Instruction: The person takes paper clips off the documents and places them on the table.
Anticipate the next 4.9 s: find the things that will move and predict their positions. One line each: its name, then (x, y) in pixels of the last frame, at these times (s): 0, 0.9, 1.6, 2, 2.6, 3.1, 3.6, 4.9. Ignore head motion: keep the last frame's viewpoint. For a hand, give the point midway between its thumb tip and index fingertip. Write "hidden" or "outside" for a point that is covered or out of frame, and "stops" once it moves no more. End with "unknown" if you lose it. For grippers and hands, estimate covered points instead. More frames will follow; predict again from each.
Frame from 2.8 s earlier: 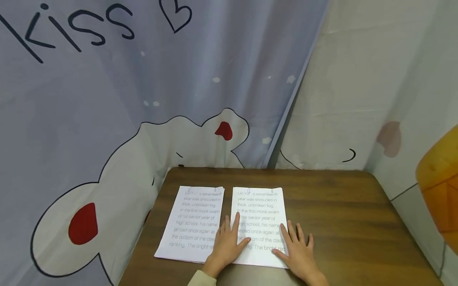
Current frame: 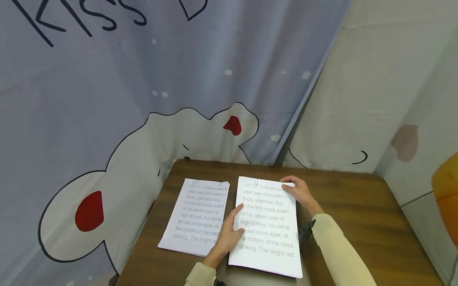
green paper clip: (284, 185) (284, 185) (284, 185) (284, 185) (285, 186) (290, 182) (303, 189) (301, 206)
right hand: (278, 183) (279, 183) (279, 184) (279, 184) (281, 183) (286, 180) (299, 186) (297, 207)

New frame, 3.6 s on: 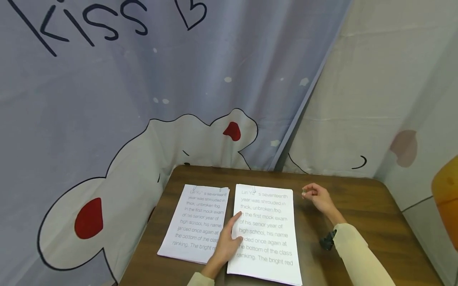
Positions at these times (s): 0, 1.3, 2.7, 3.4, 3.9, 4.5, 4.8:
stack of printed white pages: (264, 233) (265, 235) (268, 236) (271, 234) (273, 235) (275, 237) (276, 238)
green paper clip: (303, 194) (301, 211) hidden hidden hidden hidden hidden
blue paper clip: (253, 189) (255, 191) (259, 191) (261, 191) (263, 192) stops
left hand: (239, 223) (239, 225) (242, 226) (245, 225) (246, 227) stops
right hand: (299, 191) (297, 212) (290, 187) (269, 189) (261, 190) (261, 191) (262, 194)

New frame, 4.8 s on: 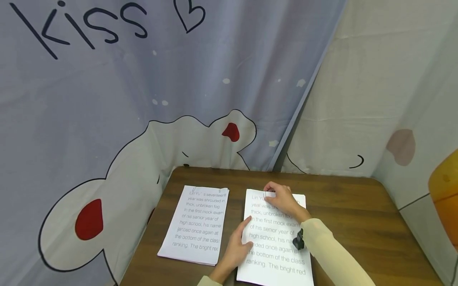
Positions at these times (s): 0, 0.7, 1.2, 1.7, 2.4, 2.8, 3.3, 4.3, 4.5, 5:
stack of printed white pages: (276, 237) (276, 238) (276, 238) (276, 238) (279, 240) (279, 241) (279, 242) (278, 242) (274, 241) (265, 237)
blue paper clip: (265, 194) (266, 195) (266, 195) (266, 195) (265, 196) (266, 196) (267, 196) (272, 188) (278, 186) (289, 188)
right hand: (261, 194) (262, 195) (262, 195) (262, 195) (262, 193) (262, 194) (263, 193) (268, 186) (274, 186) (286, 188)

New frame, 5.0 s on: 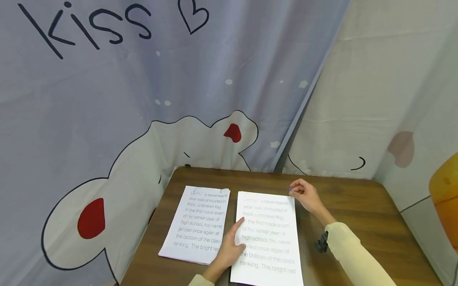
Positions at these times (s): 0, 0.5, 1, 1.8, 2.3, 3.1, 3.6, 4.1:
blue paper clip: (291, 189) (301, 197) (307, 205) (305, 211) stops
left hand: (242, 229) (239, 227) (238, 226) (237, 231) (237, 232) (231, 223) (214, 218) (195, 214)
right hand: (287, 189) (297, 196) (302, 203) (301, 210) stops

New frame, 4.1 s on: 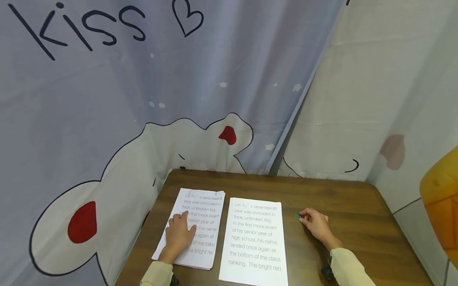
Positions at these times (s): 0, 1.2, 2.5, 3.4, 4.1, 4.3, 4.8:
stack of printed white pages: (190, 227) (192, 228) (196, 224) (195, 215) (204, 217) (212, 221) (223, 226)
green paper clip: (216, 194) (216, 194) (215, 193) (213, 183) (224, 179) (232, 183) (243, 187)
left hand: (190, 217) (175, 215) (176, 208) (174, 200) (181, 203) (190, 207) (201, 211)

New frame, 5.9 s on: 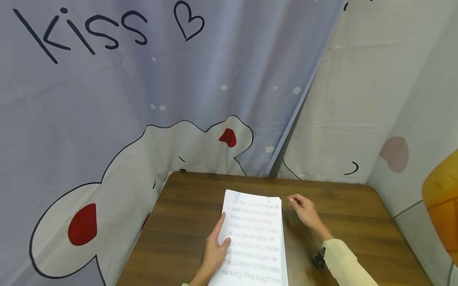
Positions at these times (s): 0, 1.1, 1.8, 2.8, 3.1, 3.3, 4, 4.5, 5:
stack of printed white pages: (250, 242) (260, 246) (261, 247) (263, 250) stops
green paper clip: (269, 199) (277, 202) (279, 203) (279, 206) (279, 208) (279, 207) (280, 207) (282, 206) (284, 202)
left hand: (225, 224) (233, 227) (235, 228) (236, 232) stops
right hand: (285, 197) (272, 200) (274, 202) (275, 205) (275, 205) (274, 206) (276, 205) (279, 204) (282, 200)

